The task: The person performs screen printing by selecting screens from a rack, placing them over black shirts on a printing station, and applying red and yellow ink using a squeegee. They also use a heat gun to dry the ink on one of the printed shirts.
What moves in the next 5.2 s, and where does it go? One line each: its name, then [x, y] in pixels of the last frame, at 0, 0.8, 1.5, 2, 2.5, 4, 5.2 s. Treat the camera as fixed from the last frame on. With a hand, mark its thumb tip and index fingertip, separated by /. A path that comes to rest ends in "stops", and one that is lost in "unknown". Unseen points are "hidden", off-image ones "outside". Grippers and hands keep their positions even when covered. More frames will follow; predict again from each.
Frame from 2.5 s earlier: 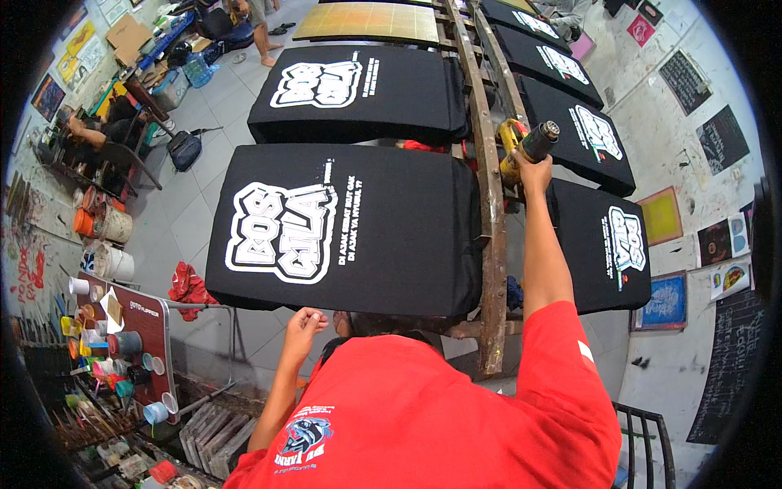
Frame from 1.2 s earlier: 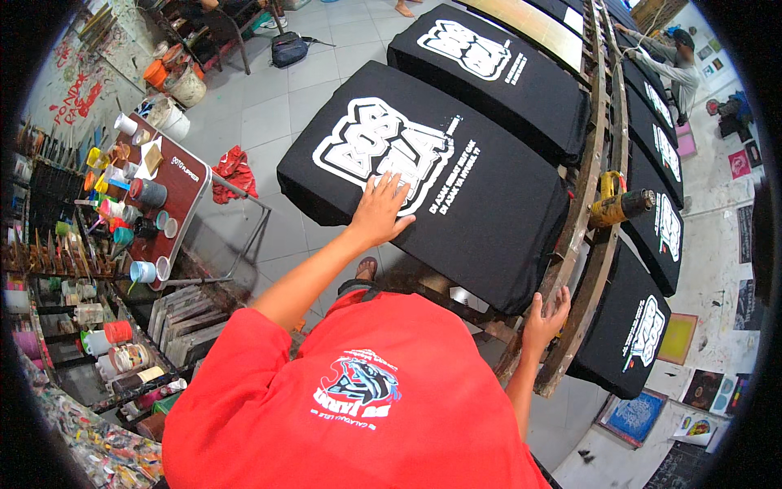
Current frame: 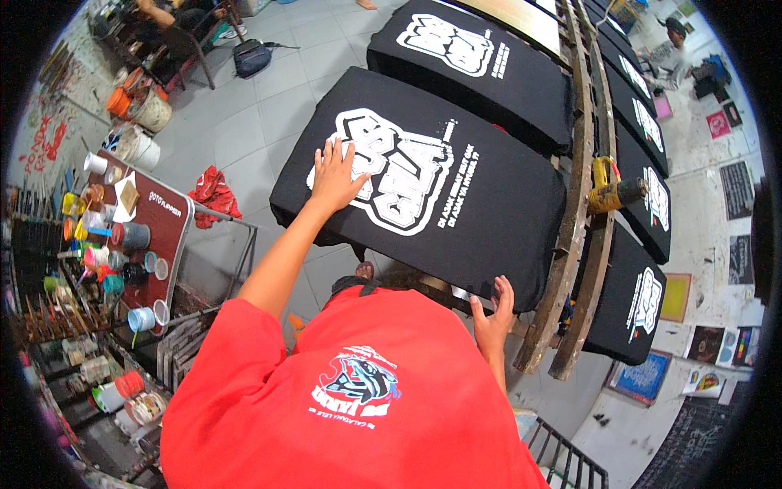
left hand: [366, 175]/[349, 143] [468, 212]/[471, 175] [387, 170]/[381, 133] [371, 195]/[382, 155] [353, 196]/[376, 159] [254, 86]/[250, 90] [304, 49]/[302, 54]
right hand: [474, 299]/[497, 279] [455, 320]/[479, 304] [422, 303]/[445, 291] [393, 203]/[435, 192] [421, 185]/[460, 187] [472, 80]/[500, 92] [495, 54]/[517, 71]

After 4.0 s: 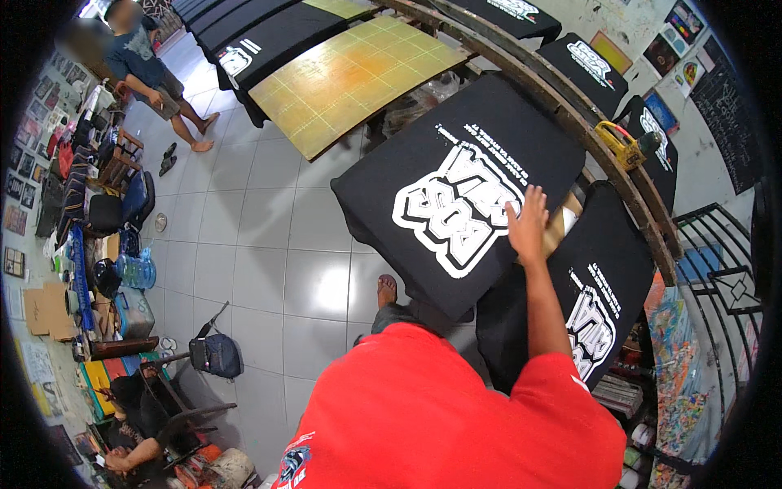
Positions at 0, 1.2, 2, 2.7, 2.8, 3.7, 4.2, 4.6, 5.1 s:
left hand: [318, 401]/[315, 402] [286, 331]/[287, 332] [289, 327]/[291, 329] [317, 363]/[322, 366] [314, 368]/[320, 370] [390, 416]/[401, 411] [286, 472]/[291, 468] [328, 452]/[340, 446] outside/[301, 488]
right hand: [508, 205]/[534, 188] [453, 138]/[481, 128] [497, 145]/[523, 139] [509, 167]/[506, 146] [470, 130]/[485, 116] [245, 392]/[242, 382] [222, 424]/[219, 417] [231, 447]/[229, 440] [236, 472]/[235, 466]

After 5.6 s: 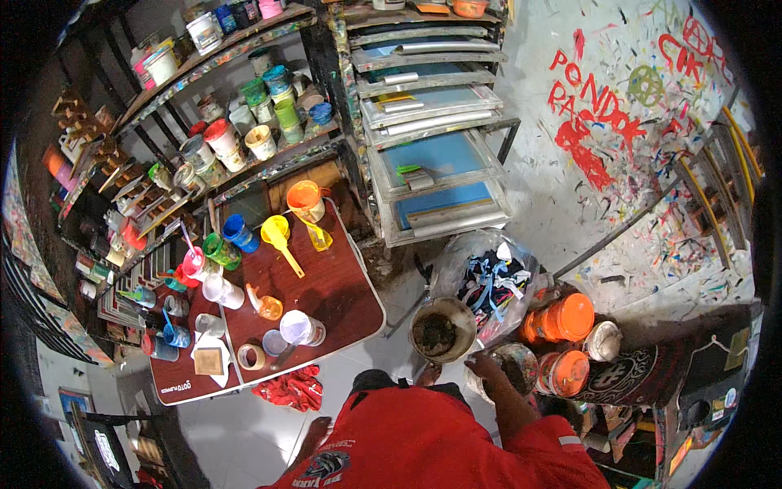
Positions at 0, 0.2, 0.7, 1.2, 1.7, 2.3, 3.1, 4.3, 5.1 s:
white-ink screen frame with wide squeegee: [430, 122] [430, 122] [430, 122] [430, 122] [431, 130] [440, 136] [445, 137] [437, 121] [437, 121]
left hand: [329, 417]/[326, 423] [346, 414]/[341, 417] [367, 396]/[362, 395] [340, 196]/[350, 199] [350, 139]/[355, 141] [357, 152]/[356, 169] [359, 168]/[369, 174] [392, 271]/[400, 277] [400, 385]/[384, 367]
right hand: [462, 363]/[472, 358] [469, 355]/[477, 352] [478, 338]/[478, 332] [526, 146]/[518, 152] [496, 108]/[489, 111] [504, 121]/[496, 129] [517, 127]/[508, 129] [503, 274]/[498, 275] [438, 382]/[453, 375]

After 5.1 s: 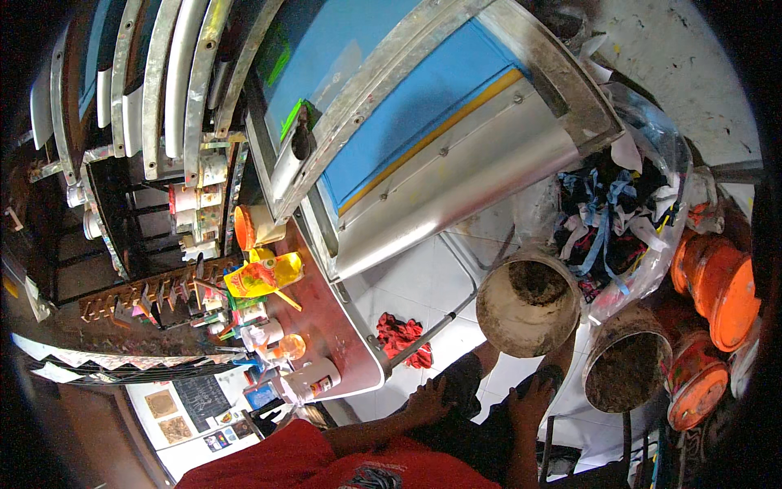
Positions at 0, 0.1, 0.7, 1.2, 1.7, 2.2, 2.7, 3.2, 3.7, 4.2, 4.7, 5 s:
screen frame with red ink: hidden hidden hidden hidden [319, 40] [327, 45] [338, 60] [333, 114] [302, 284] [337, 372] [319, 442] [294, 449]
left hand: [454, 407]/[442, 378] [455, 407]/[441, 380] [248, 215]/[259, 209] [260, 138]/[272, 128] [243, 141]/[253, 130] [251, 135]/[262, 131] [249, 173]/[284, 173] [276, 293]/[312, 284] [300, 386]/[336, 384] [319, 415]/[347, 411] [315, 452]/[338, 451] [295, 452]/[313, 453]
right hand: [514, 394]/[540, 380] [516, 393]/[540, 378] outside outside outside outside outside [665, 15]/[663, 44] unknown

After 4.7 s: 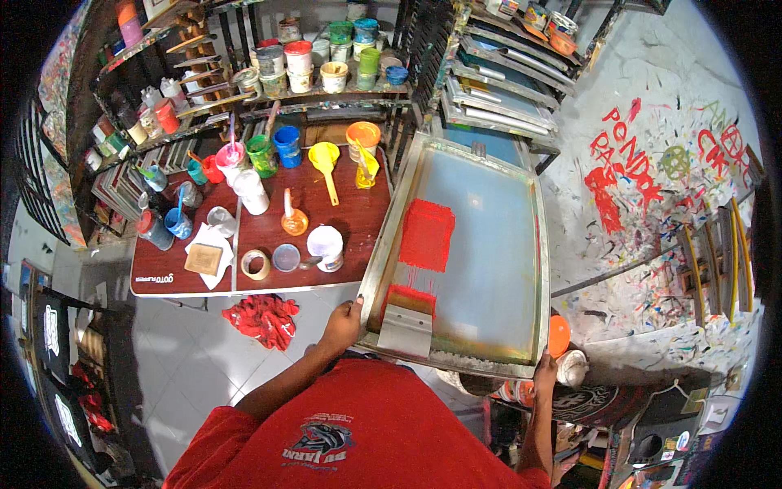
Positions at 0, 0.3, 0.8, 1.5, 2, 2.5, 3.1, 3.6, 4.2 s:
screen frame with red ink: [464, 247] [418, 260] [268, 236] [133, 262] [128, 304] [130, 318] [115, 320] stops
left hand: [359, 300]/[361, 315] [294, 309]/[298, 324] [170, 320]/[184, 331] [153, 414]/[171, 417] [181, 430]/[191, 421] [193, 434]/[206, 426] [171, 420]/[184, 415] [161, 415]/[175, 413] [166, 417]/[180, 416]
right hand: [549, 348]/[538, 363] [510, 380]/[500, 384] [447, 357]/[440, 350] [310, 219]/[305, 224] [236, 223]/[237, 230] [222, 226]/[224, 234] [191, 230]/[196, 237] [182, 230]/[185, 236] [183, 221]/[185, 224]

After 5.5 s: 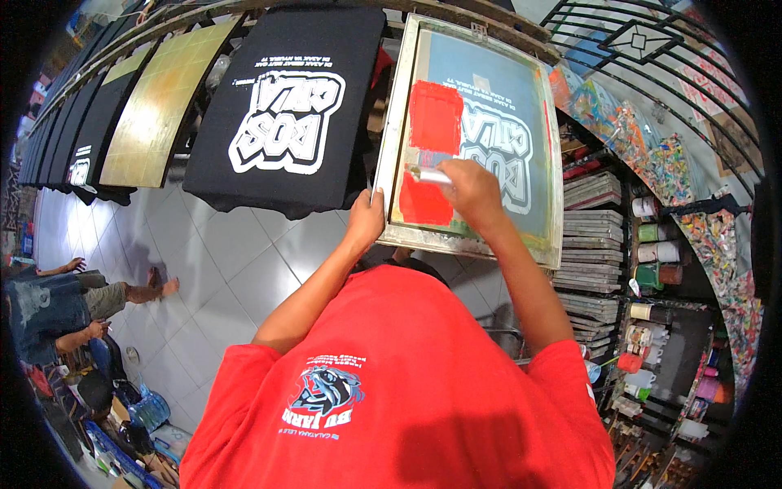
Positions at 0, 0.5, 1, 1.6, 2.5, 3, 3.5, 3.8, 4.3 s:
screen frame with red ink: [474, 137] [473, 131] [469, 125] [471, 123] [471, 119] [468, 117] [469, 121] [470, 123] [477, 128]
small metal squeegee with red ink: [431, 175] [448, 117] [437, 101] [442, 89] [443, 60] [438, 108] [431, 104] [440, 73] [426, 214]
right hand: [444, 185]/[442, 171] [459, 133]/[460, 124] [449, 115]/[448, 105] [451, 103]/[451, 96] [452, 73]/[454, 64] [453, 121]/[453, 115] [442, 121]/[440, 110] [447, 85]/[454, 81] [417, 248]/[427, 223]

